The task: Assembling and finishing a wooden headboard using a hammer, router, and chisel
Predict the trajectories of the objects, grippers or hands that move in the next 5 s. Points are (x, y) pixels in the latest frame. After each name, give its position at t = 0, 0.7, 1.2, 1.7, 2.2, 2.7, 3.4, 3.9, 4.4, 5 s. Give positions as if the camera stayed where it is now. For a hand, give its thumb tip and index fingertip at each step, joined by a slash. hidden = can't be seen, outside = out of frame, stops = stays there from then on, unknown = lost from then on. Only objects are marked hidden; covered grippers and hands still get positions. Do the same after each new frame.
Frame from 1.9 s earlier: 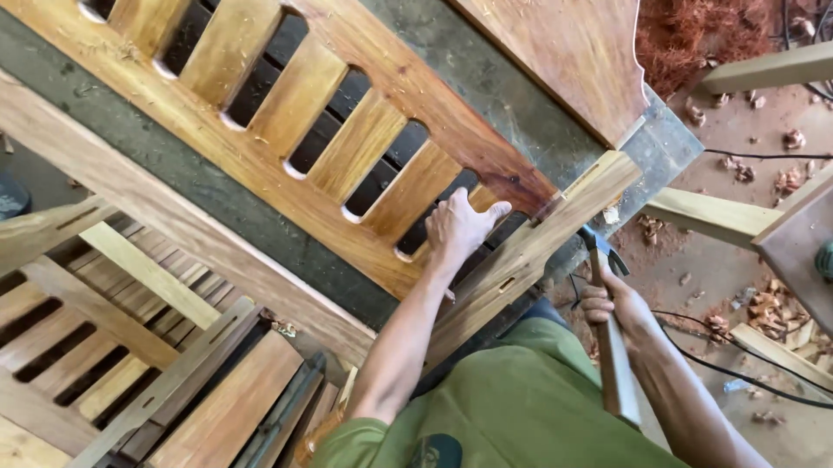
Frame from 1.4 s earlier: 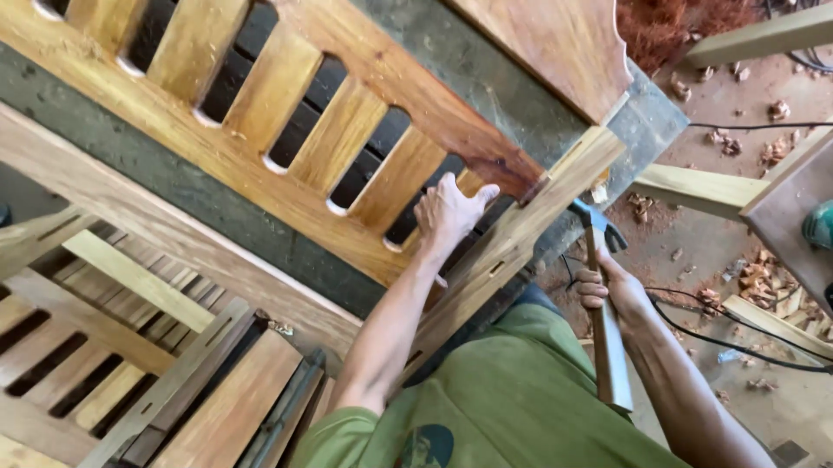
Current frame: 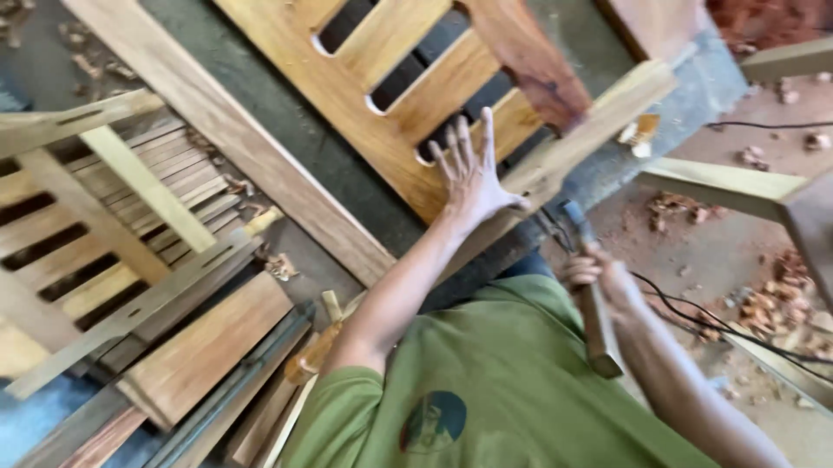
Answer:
claw hammer with wooden handle: (588, 279) (606, 262) (620, 215) (743, 117) (511, 159) (411, 222) (430, 203) (338, 135) (188, 27) outside
wooden post with turned foot: (501, 214) (489, 216) (486, 205) (479, 211) (454, 229) (405, 289) (405, 289) (405, 289) hidden hidden
left hand: (525, 200)/(483, 106) (527, 200)/(491, 102) (529, 192)/(494, 98) (518, 196)/(485, 102) (483, 226)/(458, 166) outside (148, 382)/(140, 373) (26, 266)/(22, 256) outside outside
right hand: (584, 238)/(585, 253) (604, 217)/(601, 233) (623, 173)/(628, 190) (745, 98)/(746, 105) (502, 174)/(508, 173) (427, 261)/(410, 215) (435, 223)/(432, 193) unknown

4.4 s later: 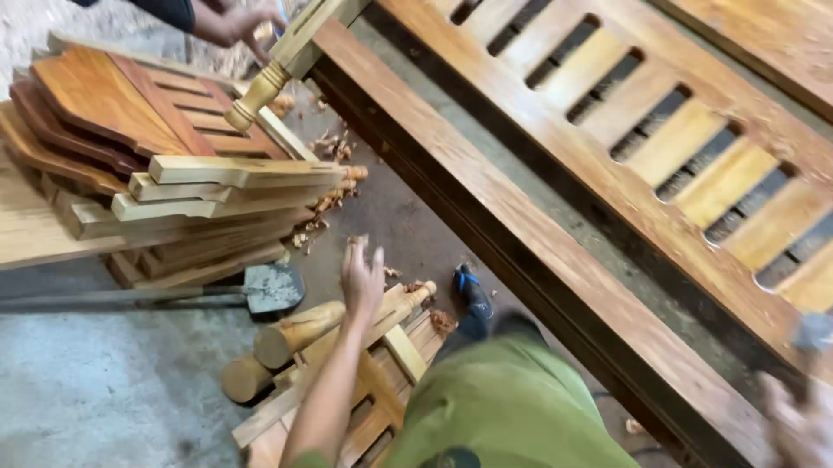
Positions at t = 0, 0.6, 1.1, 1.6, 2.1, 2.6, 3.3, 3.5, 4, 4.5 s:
claw hammer with wooden handle: (810, 364) (402, 71) (386, 30) outside outside outside outside outside outside outside
wooden post with turned foot: (302, 39) outside outside outside outside outside outside outside outside outside
left hand: (379, 253)/(369, 239) (339, 28)/outside (335, 30)/outside (322, 25)/outside (335, 32)/(293, 11) (334, 27)/(291, 7) (326, 23)/outside (326, 24)/outside (324, 21)/outside (334, 26)/outside
right hand: (730, 357)/(737, 344) (382, 50)/(387, 61) (371, 15)/(375, 28) outside outside outside outside outside outside outside

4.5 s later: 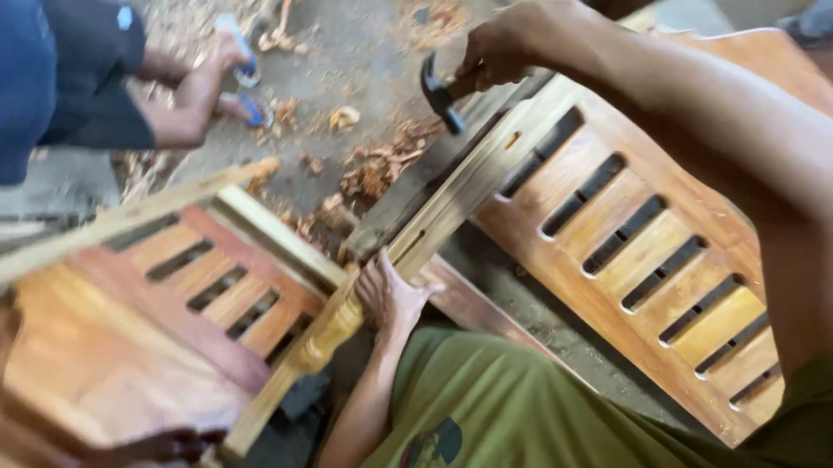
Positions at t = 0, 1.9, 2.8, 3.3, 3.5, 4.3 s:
claw hammer with wooden handle: (466, 85) hidden (712, 29) (712, 30) (739, 23) (673, 250)
wooden post with turned foot: (462, 189) (574, 97) (566, 112) (555, 120) (564, 116) (490, 163)
left hand: (443, 287)/(382, 248) (618, 113)/(570, 60) (590, 117)/(568, 65) (577, 120)/(565, 64) (609, 95)/(557, 63) (571, 96)/(560, 80)
right hand: (487, 84)/(474, 81) (722, 264)/(676, 280) (709, 15)/(704, 44) (706, 17)/(704, 44) (727, 25)/(733, 33) (657, 243)/(677, 231)

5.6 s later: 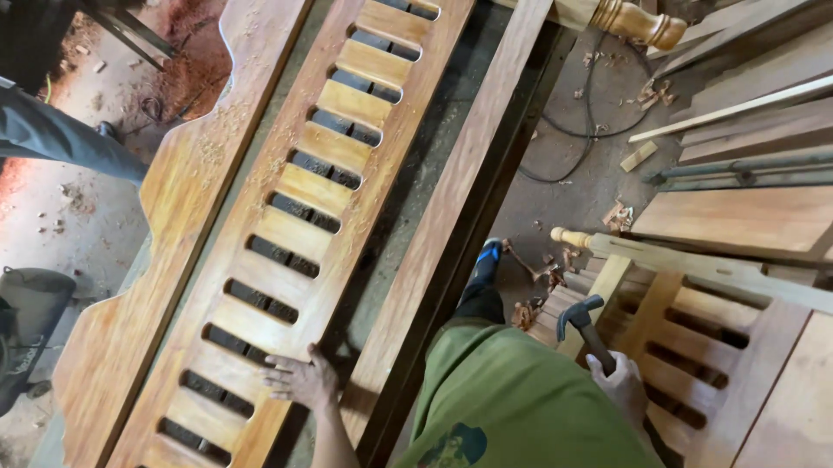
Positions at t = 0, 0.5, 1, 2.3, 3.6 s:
claw hammer with wooden handle: (609, 368) (641, 196) outside outside outside
wooden post with turned foot: (586, 13) (586, 13) (586, 13) outside outside
left hand: (308, 343)/(266, 359) (368, 209)/(337, 227) outside outside outside
right hand: (591, 357)/(602, 360) (629, 183)/(631, 188) outside outside outside/(508, 14)

